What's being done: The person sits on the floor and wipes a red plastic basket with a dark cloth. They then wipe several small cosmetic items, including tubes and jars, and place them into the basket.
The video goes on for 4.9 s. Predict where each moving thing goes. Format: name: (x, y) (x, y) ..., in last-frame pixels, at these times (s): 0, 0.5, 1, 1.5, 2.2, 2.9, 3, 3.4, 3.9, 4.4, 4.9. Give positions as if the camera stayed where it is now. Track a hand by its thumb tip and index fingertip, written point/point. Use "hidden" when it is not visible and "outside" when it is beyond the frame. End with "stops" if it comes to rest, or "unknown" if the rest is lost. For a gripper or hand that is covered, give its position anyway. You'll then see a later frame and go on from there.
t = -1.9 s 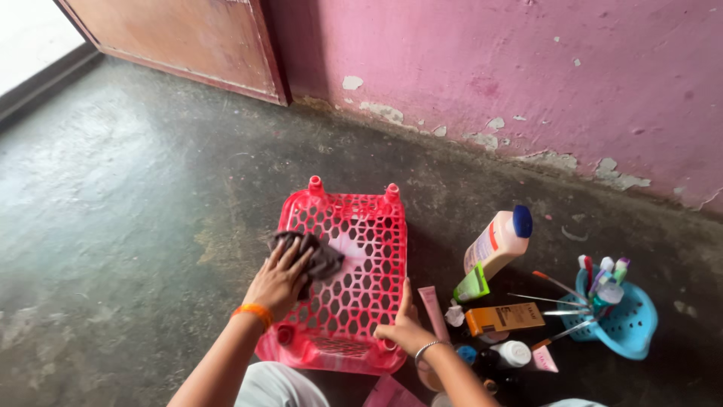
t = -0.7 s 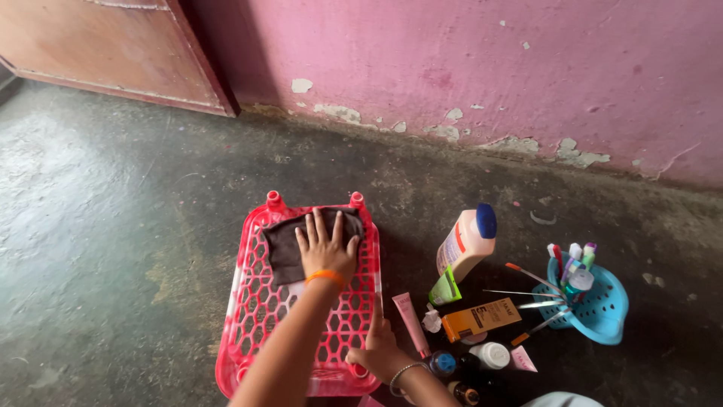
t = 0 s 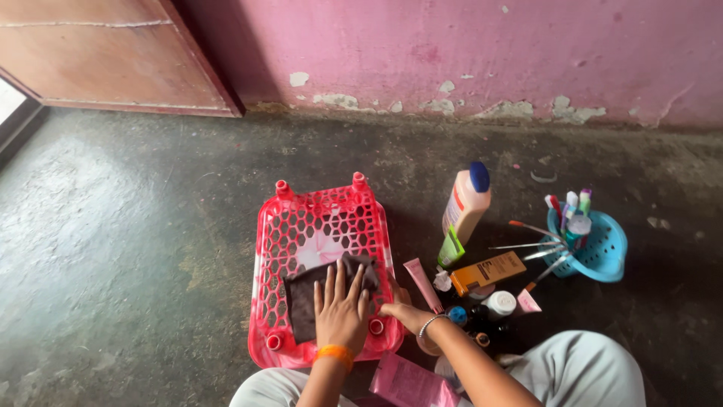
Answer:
dark cloth: (325, 296) (337, 268) (339, 235) (314, 289) (307, 238) (326, 293) (336, 290) (323, 288) (333, 278) (330, 271) (342, 283)
left hand: (366, 293)/(359, 265) (373, 269)/(372, 240) (372, 233)/(360, 205) (341, 285)/(314, 264) (335, 218)/(318, 201) (362, 292)/(342, 262) (323, 263)/(316, 242) (276, 281)/(263, 253) (279, 276)/(273, 249) (279, 281)/(273, 252) (298, 258)/(286, 244)
right hand: (381, 308)/(383, 290) (383, 313)/(376, 318) (370, 313)/(374, 308) (376, 314)/(386, 278) (373, 308)/(383, 275) (371, 315)/(380, 274) (371, 315)/(376, 268) (337, 301)/(324, 292) (351, 292)/(331, 274) (339, 299)/(324, 265) (340, 320)/(327, 279)

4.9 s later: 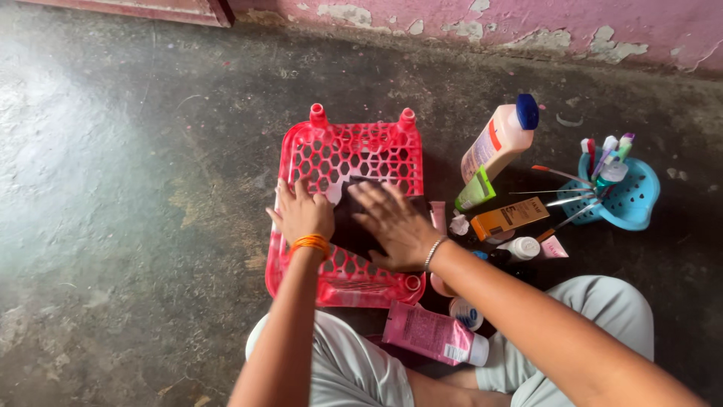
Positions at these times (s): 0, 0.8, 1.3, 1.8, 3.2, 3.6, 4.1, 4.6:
red plastic basket: (349, 211) (347, 201) (344, 190) (344, 194) (299, 243) stops
dark cloth: (371, 219) (370, 160) (337, 160) (347, 179) (370, 196) (378, 203) (384, 197) (355, 230)
left hand: (318, 192)/(302, 176) (328, 184)/(296, 171) (328, 178)/(292, 162) (318, 181)/(282, 166) (441, 311)/(367, 170) (432, 330)/(362, 192) outside/(384, 252) (511, 375)/(416, 135)
right hand: (370, 258)/(354, 215) (342, 180)/(324, 153) (306, 179)/(287, 155) (309, 211)/(289, 181) (361, 242)/(343, 201) (364, 250)/(347, 207) (367, 243)/(350, 201) (368, 261)/(353, 224)

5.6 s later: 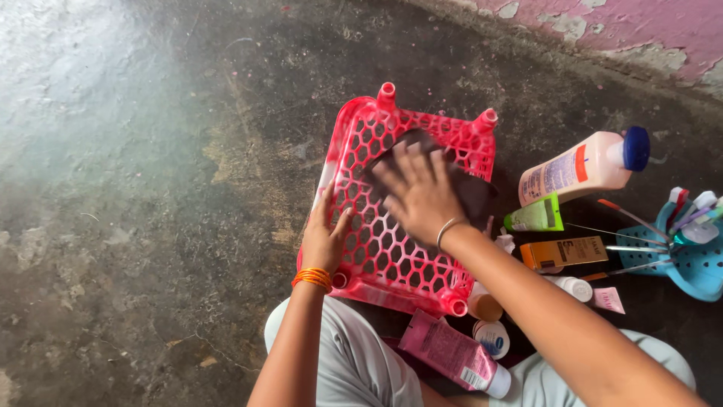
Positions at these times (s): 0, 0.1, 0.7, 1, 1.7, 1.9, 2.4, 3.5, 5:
red plastic basket: (403, 206) (402, 204) (408, 208) (409, 207) (409, 217) (409, 218) (419, 219) (407, 230) (403, 220)
dark cloth: (429, 187) (414, 195) (409, 153) (390, 211) (434, 250) (447, 193) (374, 190) (438, 236) (414, 286)
left hand: (351, 209)/(329, 180) (351, 209)/(329, 180) (354, 210)/(333, 184) (331, 201)/(330, 189) (345, 210)/(340, 190) (348, 212)/(342, 192) (343, 208)/(339, 194) (356, 222)/(333, 188) (436, 322)/(442, 283)
right hand: (385, 198)/(379, 161) (377, 224)/(359, 189) (359, 157)/(358, 119) (351, 242)/(333, 205) (433, 289)/(411, 255) (428, 213)/(425, 175) (348, 209)/(343, 171) (449, 201)/(442, 216) (474, 247)/(495, 200)

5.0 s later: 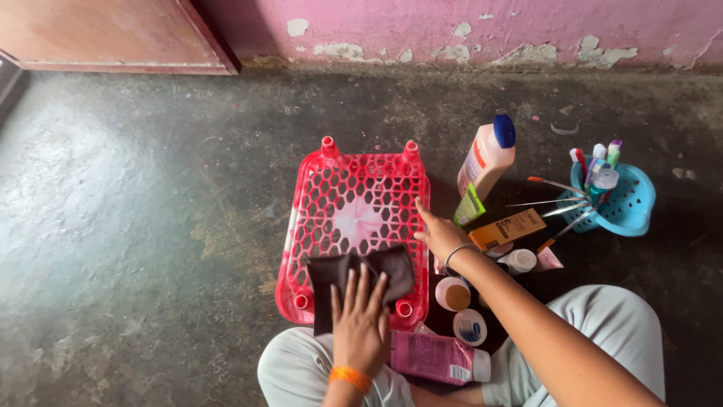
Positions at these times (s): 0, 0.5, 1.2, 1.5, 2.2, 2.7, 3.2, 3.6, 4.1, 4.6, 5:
red plastic basket: (357, 237) (355, 242) (354, 236) (351, 238) (355, 246) (350, 253) (353, 249) (346, 235) (346, 228) (345, 242) (326, 227)
dark cloth: (359, 283) (359, 245) (361, 173) (331, 176) (360, 284) (379, 293) (413, 303) (355, 252) (322, 237) (338, 244) (229, 165)
left hand: (385, 309)/(382, 274) (385, 256)/(380, 227) (399, 181)/(388, 154) (341, 186)/(332, 162) (374, 310)/(356, 284) (374, 318)/(385, 301) (408, 331)/(420, 311) (353, 278)/(350, 257) (319, 280)/(323, 248) (403, 283)/(400, 240) (294, 168)/(270, 123)
right hand: (417, 241)/(423, 197) (423, 233)/(427, 187) (416, 235)/(423, 188) (411, 240)/(419, 189) (415, 241)/(422, 192) (416, 266)/(414, 237) (440, 310)/(437, 300) (438, 292)/(441, 263) (428, 222)/(409, 220) (426, 188)/(396, 198) (406, 240)/(396, 212)

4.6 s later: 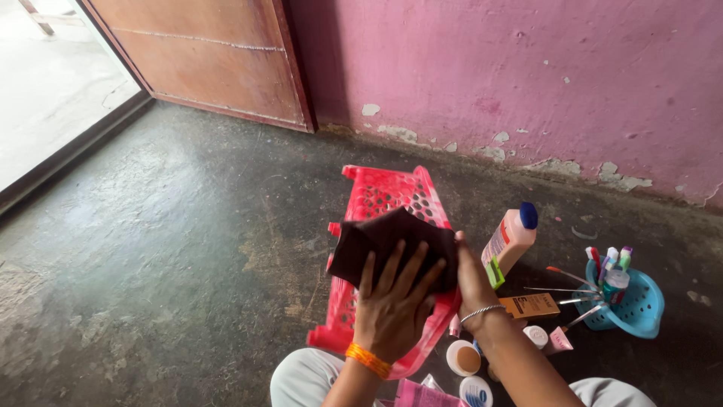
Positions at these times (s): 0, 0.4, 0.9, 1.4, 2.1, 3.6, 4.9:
red plastic basket: (386, 266) (385, 238) (361, 247) (374, 238) (379, 246) (346, 235) (392, 266)
dark cloth: (391, 253) (327, 179) (259, 235) (329, 190) (341, 199) (310, 240) (369, 211)
left hand: (435, 296)/(439, 260) (371, 191)/(362, 158) (255, 159)/(272, 180) (358, 203)/(328, 188) (381, 200)/(376, 169) (357, 260)/(349, 224) (386, 233)/(374, 199)
right hand: (462, 234)/(435, 239) (446, 257)/(439, 241) (449, 287)/(448, 262) (438, 281)/(430, 261) (414, 210)/(412, 201) (353, 181)/(358, 188) (420, 223)/(421, 235)

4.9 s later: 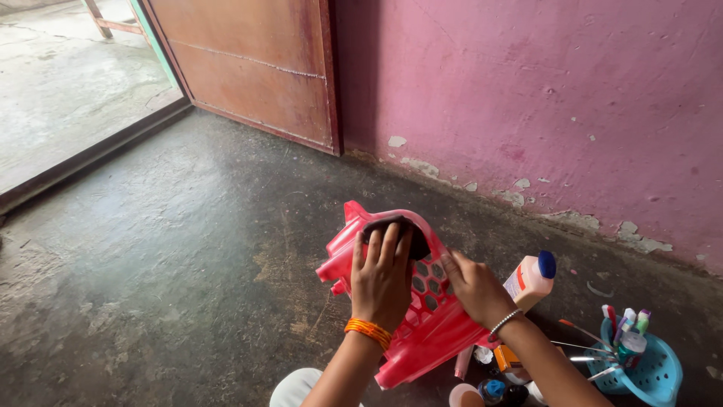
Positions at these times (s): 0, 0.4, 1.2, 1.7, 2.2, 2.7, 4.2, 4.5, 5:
red plastic basket: (409, 296) (409, 302) (409, 313) (419, 315) (438, 320) (437, 332) (439, 324) (453, 318) (453, 278)
dark cloth: (395, 239) (336, 258) (327, 310) (354, 305) (400, 282) (403, 283) (322, 293) (327, 286) (319, 277)
left hand: (409, 262)/(402, 227) (357, 272)/(341, 249) (339, 319)/(322, 297) (363, 331)/(357, 301) (405, 309)/(412, 287) (400, 304)/(408, 282) (313, 271)/(321, 264) (308, 277)/(317, 275) (302, 270)/(306, 257)
right hand: (443, 257)/(441, 269) (442, 266)/(441, 262) (457, 267)/(459, 268) (411, 235)/(425, 241) (456, 240)/(463, 257) (448, 272)/(439, 264) (498, 250)/(488, 252) (532, 232)/(519, 249) (589, 226)/(569, 234)

